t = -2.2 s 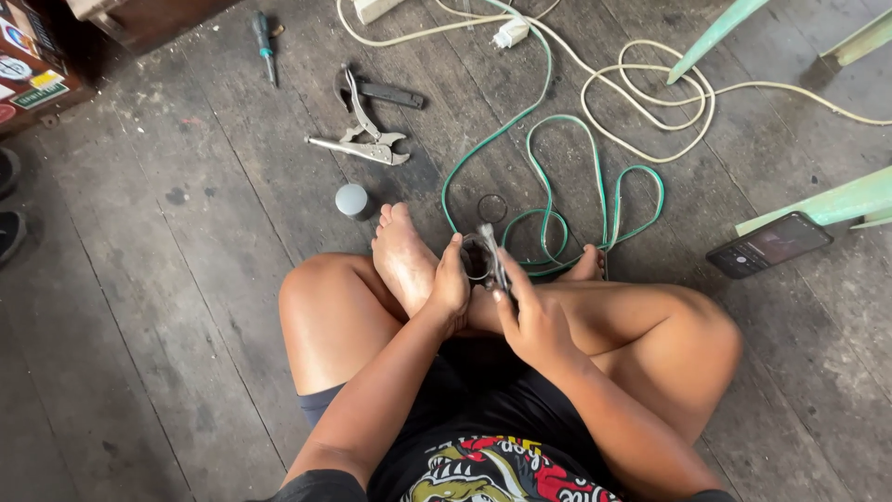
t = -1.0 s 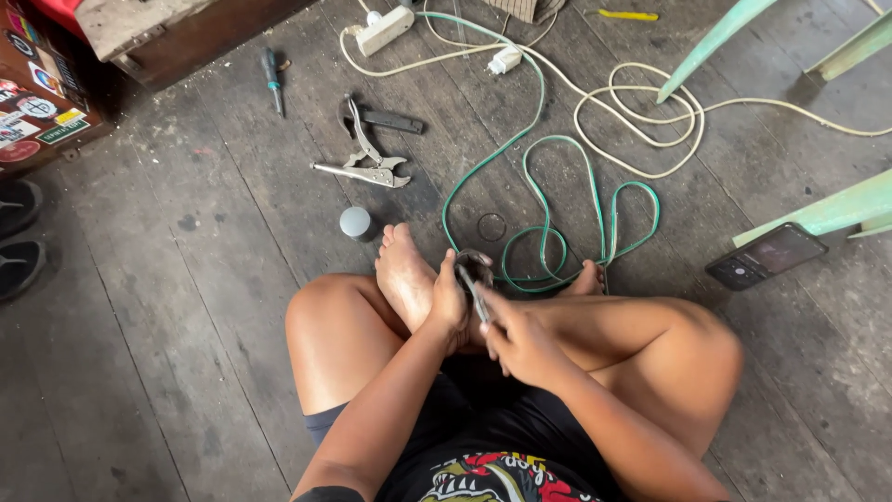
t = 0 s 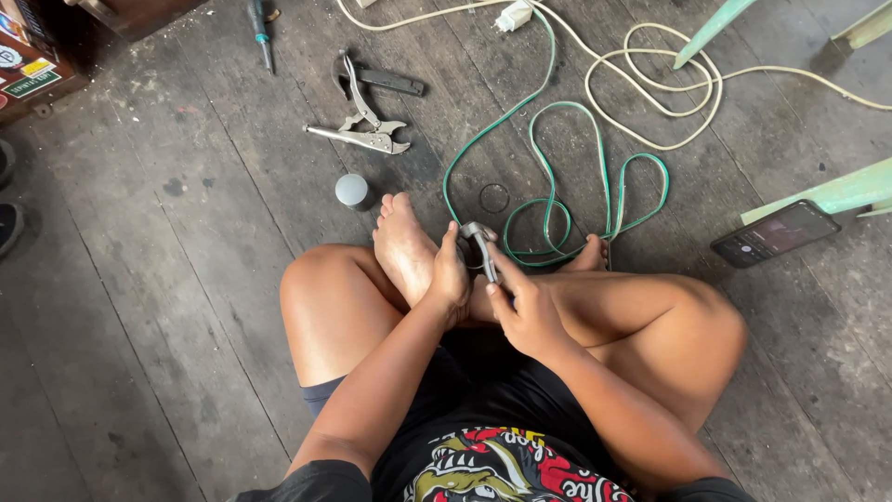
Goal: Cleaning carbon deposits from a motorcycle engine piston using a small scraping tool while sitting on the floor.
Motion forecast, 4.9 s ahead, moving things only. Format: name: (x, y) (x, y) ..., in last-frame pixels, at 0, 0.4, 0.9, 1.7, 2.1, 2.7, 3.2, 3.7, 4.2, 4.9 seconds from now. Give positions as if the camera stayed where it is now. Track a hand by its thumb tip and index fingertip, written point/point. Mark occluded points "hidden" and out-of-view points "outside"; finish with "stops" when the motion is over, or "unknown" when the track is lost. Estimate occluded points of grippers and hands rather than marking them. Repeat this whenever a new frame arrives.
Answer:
right hand: (494, 294)/(484, 250) (494, 298)/(478, 260) (492, 292)/(485, 252) (496, 301)/(484, 266) (497, 301)/(483, 268) (497, 295)/(483, 263) (500, 296)/(483, 264) (500, 296)/(484, 264) (496, 300)/(484, 271) (497, 302)/(484, 260)

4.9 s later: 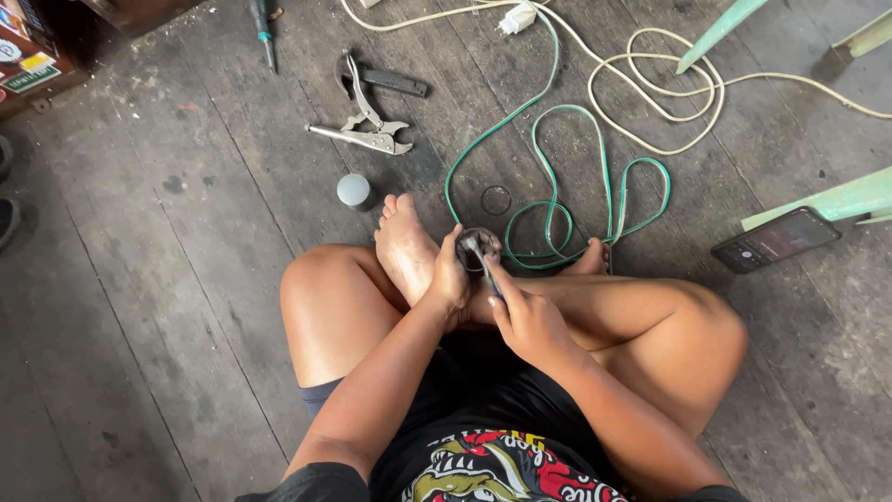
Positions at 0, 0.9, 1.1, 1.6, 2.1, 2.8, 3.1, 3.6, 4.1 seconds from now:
small black-handled scraping tool: (488, 273) (487, 275) (483, 280) (491, 269) (499, 270) (497, 274) (495, 278) (505, 273) (508, 262)
left hand: (455, 223)/(498, 245) (457, 226)/(497, 249) (455, 226)/(498, 248) (467, 225)/(492, 241) (466, 223)/(490, 239) (472, 223)/(491, 233) (484, 219)/(498, 228) (476, 224)/(495, 232) (490, 218)/(505, 229)
right hand: (497, 301)/(485, 260) (486, 300)/(477, 260) (489, 302)/(479, 261) (491, 295)/(483, 254) (503, 295)/(494, 254) (501, 300)/(498, 258) (498, 300)/(495, 261) (505, 297)/(507, 252) (509, 295)/(513, 247)

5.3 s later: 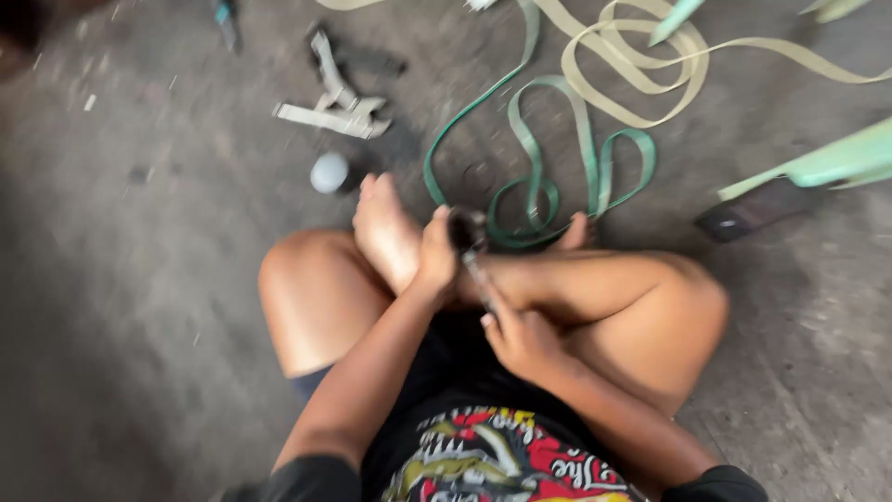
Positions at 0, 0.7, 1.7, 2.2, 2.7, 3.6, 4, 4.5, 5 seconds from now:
dark round metal piston: (466, 231) (456, 255) (463, 258) (464, 257) (467, 263) (469, 259) (472, 270) (481, 265) (482, 269)
small black-handled scraping tool: (482, 289) (483, 314) (481, 314) (487, 310) (493, 302) (504, 287) (539, 271) (526, 272) (532, 269)
left hand: (454, 208)/(482, 215) (429, 231)/(474, 242) (438, 236)/(482, 251) (441, 237)/(484, 254) (449, 242)/(486, 259) (455, 237)/(487, 258) (459, 246)/(491, 269) (469, 246)/(491, 262) (471, 248)/(494, 268)
right hand: (489, 324)/(489, 284) (482, 335)/(489, 318) (481, 334)/(489, 321) (484, 332)/(490, 323) (484, 331)/(495, 324) (519, 309)/(512, 280) (538, 276)/(561, 272) (524, 279)/(555, 268) (530, 274)/(558, 261)

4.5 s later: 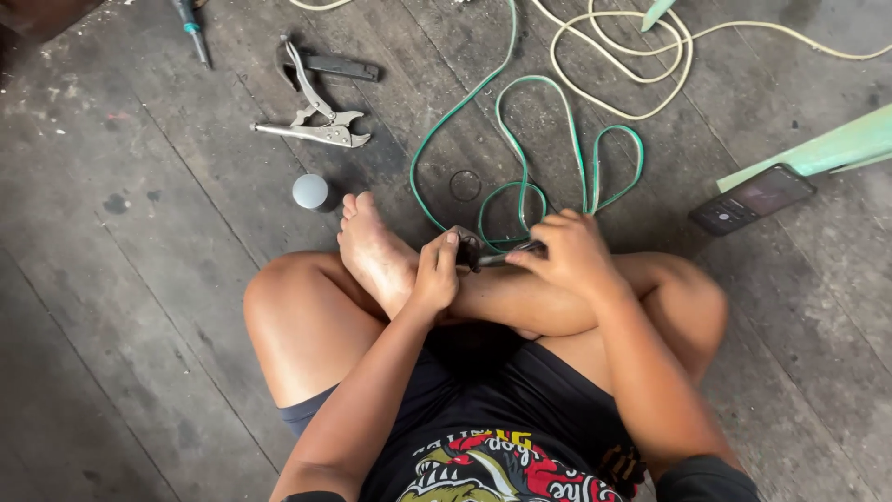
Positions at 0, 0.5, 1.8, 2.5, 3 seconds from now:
small black-handled scraping tool: (513, 254) (519, 251) (538, 233) (512, 261) (719, 227)
left hand: (453, 231)/(476, 245) (455, 232)/(479, 251) (470, 230)/(490, 248) (469, 231)/(487, 239) (471, 238)/(493, 259)
right hand: (511, 261)/(543, 249) (518, 257)/(545, 242) (522, 248)/(554, 230) (510, 262)/(540, 242) (709, 222)/(703, 210)

